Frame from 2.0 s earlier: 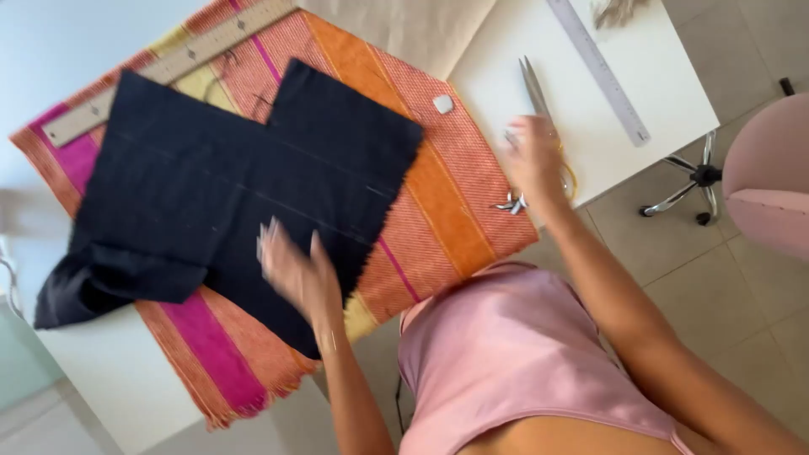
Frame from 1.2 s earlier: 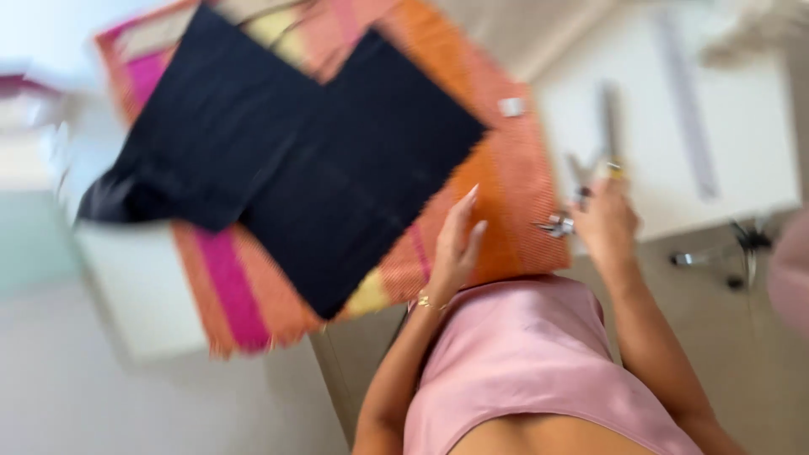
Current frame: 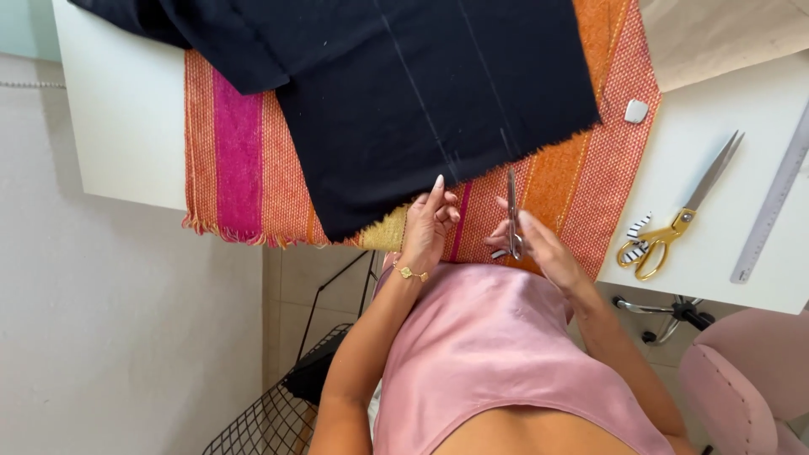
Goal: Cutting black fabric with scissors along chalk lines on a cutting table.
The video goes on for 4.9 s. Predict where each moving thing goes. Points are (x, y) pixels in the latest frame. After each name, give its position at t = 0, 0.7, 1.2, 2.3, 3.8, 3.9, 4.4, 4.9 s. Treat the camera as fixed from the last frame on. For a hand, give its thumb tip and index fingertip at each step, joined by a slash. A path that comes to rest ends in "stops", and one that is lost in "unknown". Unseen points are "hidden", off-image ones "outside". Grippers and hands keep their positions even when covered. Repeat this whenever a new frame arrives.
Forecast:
silver scissors: (513, 217) (512, 215) (524, 220) (473, 210) (470, 202) (470, 202) (464, 191) (460, 177)
black fabric with chalk lines: (404, 70) (414, 64) (415, 74) stops
left hand: (440, 181)/(443, 193) (440, 181)/(442, 198) (446, 179)/(443, 200) (451, 181)/(443, 204) (452, 184)/(446, 205) stops
right hand: (525, 216)/(499, 201) (513, 234)/(527, 223) (522, 235)/(508, 224) (456, 227)/(467, 225) (452, 216)/(465, 220) (451, 216)/(467, 220) (449, 206)/(463, 214) (447, 192)/(464, 202)

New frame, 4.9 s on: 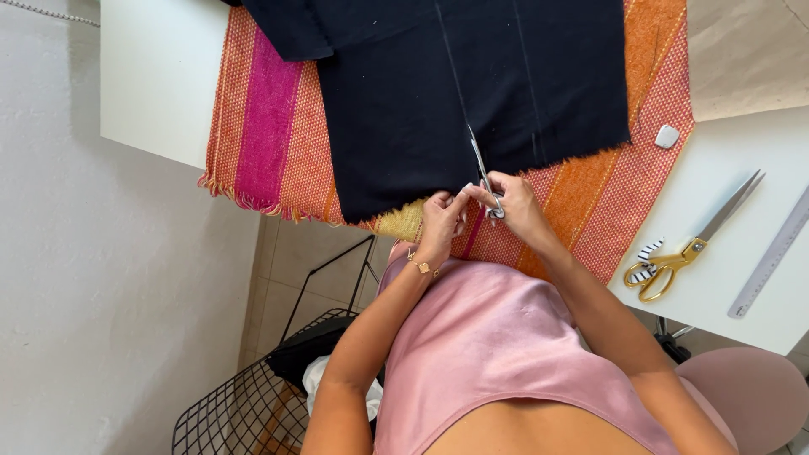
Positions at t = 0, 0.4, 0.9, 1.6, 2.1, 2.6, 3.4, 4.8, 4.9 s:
silver scissors: (484, 176) (482, 171) (480, 163) (477, 158) (474, 146) (470, 134) (463, 108) (451, 56) (451, 59)
black fabric with chalk lines: (460, 68) (458, 68) (454, 62) (456, 58) (454, 53) (444, 43) (440, 31) stops
left hand: (468, 189)/(464, 207) (466, 191)/(464, 205) (460, 201)/(470, 185) (493, 218)/(488, 181) (495, 217)/(488, 185) (493, 217)/(490, 180) (492, 216)/(494, 174) stops
right hand: (469, 189)/(484, 201) (466, 185)/(481, 198) (462, 172)/(476, 188) (457, 172)/(471, 184) (457, 162)/(472, 171) (452, 150)/(467, 160) (442, 125)/(459, 139) (428, 70)/(445, 91) (429, 72)/(447, 91)

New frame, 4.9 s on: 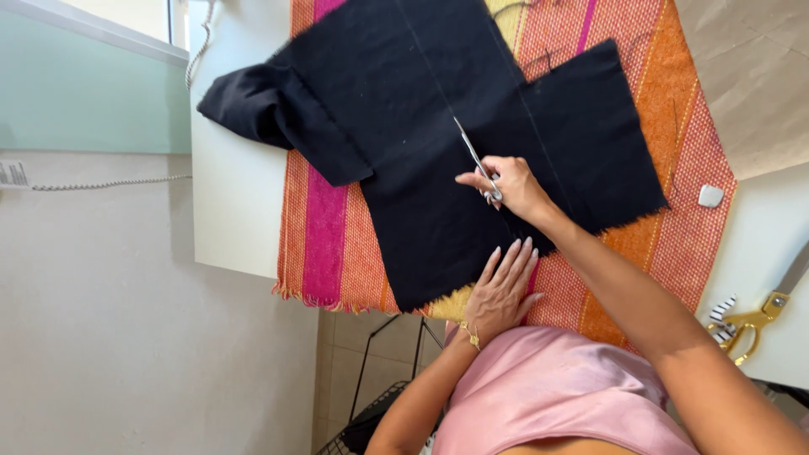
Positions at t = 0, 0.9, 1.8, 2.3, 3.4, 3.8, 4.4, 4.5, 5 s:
silver scissors: (479, 162) (464, 140) (453, 118) (448, 107) (430, 74) (424, 64) (416, 48) (415, 47) (407, 32)
right hand: (461, 177)/(480, 188) (446, 154)/(465, 168) (431, 132)/(453, 145) (426, 122)/(460, 131) (407, 89)/(437, 102) (402, 79)/(424, 94) (393, 65)/(427, 76) (391, 64)/(423, 76) (381, 47)/(411, 64)

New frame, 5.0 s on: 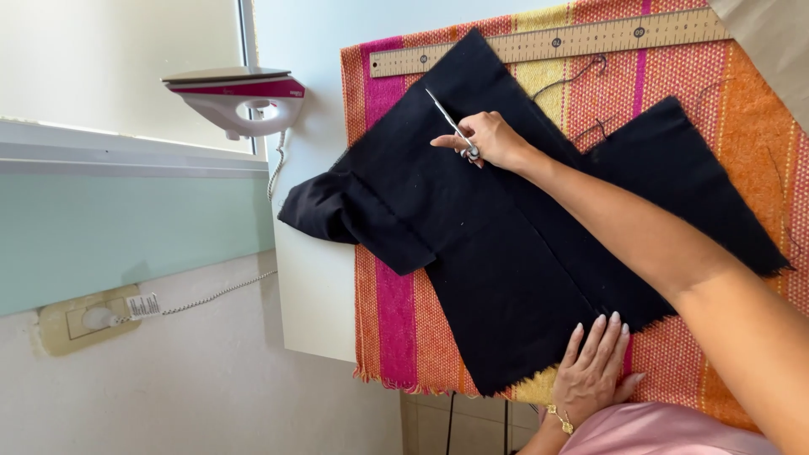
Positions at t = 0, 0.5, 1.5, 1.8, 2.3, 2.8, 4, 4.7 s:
silver scissors: (455, 126) (447, 120) (570, 179) outside (792, 238) outside (745, 437) (743, 432)
black fabric with chalk lines: (522, 209) (526, 212) (539, 206) (583, 187) (583, 187) (611, 219) (649, 291) (645, 288)
large black fabric offcut: hidden hidden hidden (408, 219) (398, 289) stops
left hand: (646, 371)/(628, 327) (649, 374)/(631, 330) (582, 342)/(592, 308) (394, 325)/(388, 317) (599, 330)/(565, 303) (636, 332)/(626, 323) (711, 395)/(713, 414) (711, 396)/(715, 417)
right hand: (433, 145)/(463, 152) (425, 137)/(452, 144) (560, 206)/(561, 167) outside (748, 251)/outside (798, 283)/outside outside/(729, 445) (722, 454)/(734, 447)

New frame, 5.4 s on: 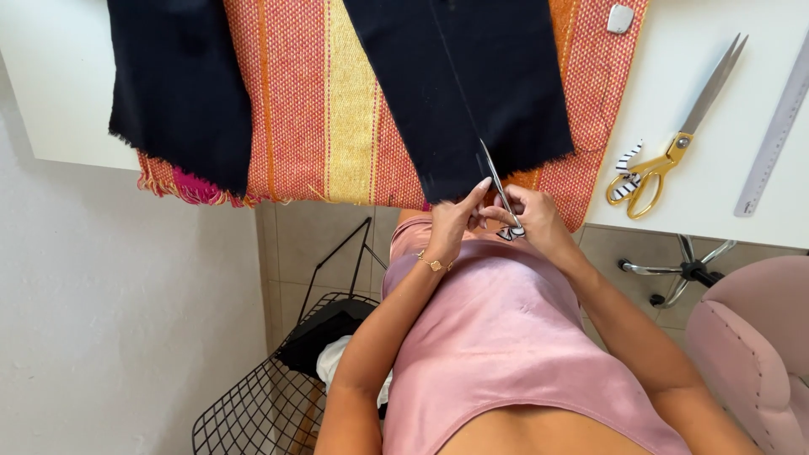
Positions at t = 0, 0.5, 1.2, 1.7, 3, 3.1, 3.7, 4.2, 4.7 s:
silver scissors: (501, 192) (499, 183) (497, 177) (493, 170) (483, 139) (481, 133) (476, 113) (469, 103) (465, 95)
black fabric with chalk lines: (442, 63) (437, 59) (433, 52) (429, 49) (412, 21) (412, 16) (408, 8) outside outside
left hand: (487, 180)/(485, 211) (486, 179)/(480, 217) (495, 211)/(504, 185) (497, 217)/(501, 195) (494, 226)/(496, 203) (494, 225)/(502, 200) (494, 225)/(512, 203) (491, 217)/(512, 199) (489, 208)/(513, 200)
right hand: (479, 213)/(492, 212) (478, 203)/(492, 204) (478, 196)/(494, 202) (472, 191)/(489, 195) (464, 154)/(477, 160) (462, 151)/(473, 156) (457, 128)/(470, 136) (450, 116)/(468, 125) (444, 110)/(463, 117)

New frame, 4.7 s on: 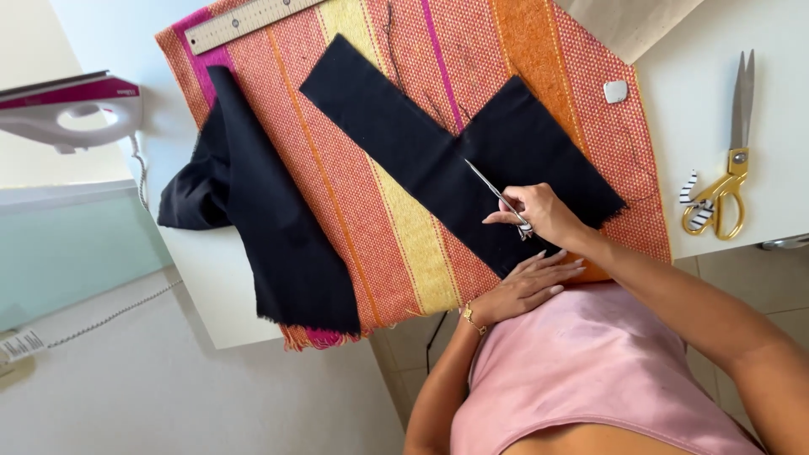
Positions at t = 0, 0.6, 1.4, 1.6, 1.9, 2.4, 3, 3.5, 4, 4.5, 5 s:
silver scissors: (501, 198) (488, 188) (473, 173) (468, 168) (460, 162) (453, 153) (445, 145) (439, 137) (528, 147) (618, 166) (682, 152)
black fabric with chalk lines: (427, 155) (424, 154) (425, 154) (425, 155) (424, 153) (426, 156) (426, 156) (429, 156) (426, 169) (424, 168) (441, 197)
small black fabric offcut: hidden hidden hidden hidden hidden hidden hidden hidden (537, 183) (533, 160) (577, 144)
left hand: (562, 288)/(582, 272) (556, 281)/(580, 267) (552, 278)/(577, 265) (552, 278)/(576, 264) (552, 277)/(577, 264) (553, 277)/(576, 264) (549, 277)/(574, 263) (551, 281)/(576, 264) (507, 270)/(520, 252) (489, 272)/(481, 258) (532, 285)/(526, 282)
right hand: (489, 217)/(506, 215) (474, 208)/(493, 203) (458, 188)/(478, 185) (453, 187)/(471, 185) (445, 175)/(464, 172) (436, 165)/(456, 163) (426, 157)/(447, 154) (421, 152)/(444, 151) (513, 175)/(528, 151) (593, 178)/(614, 167) (650, 165)/(674, 156)

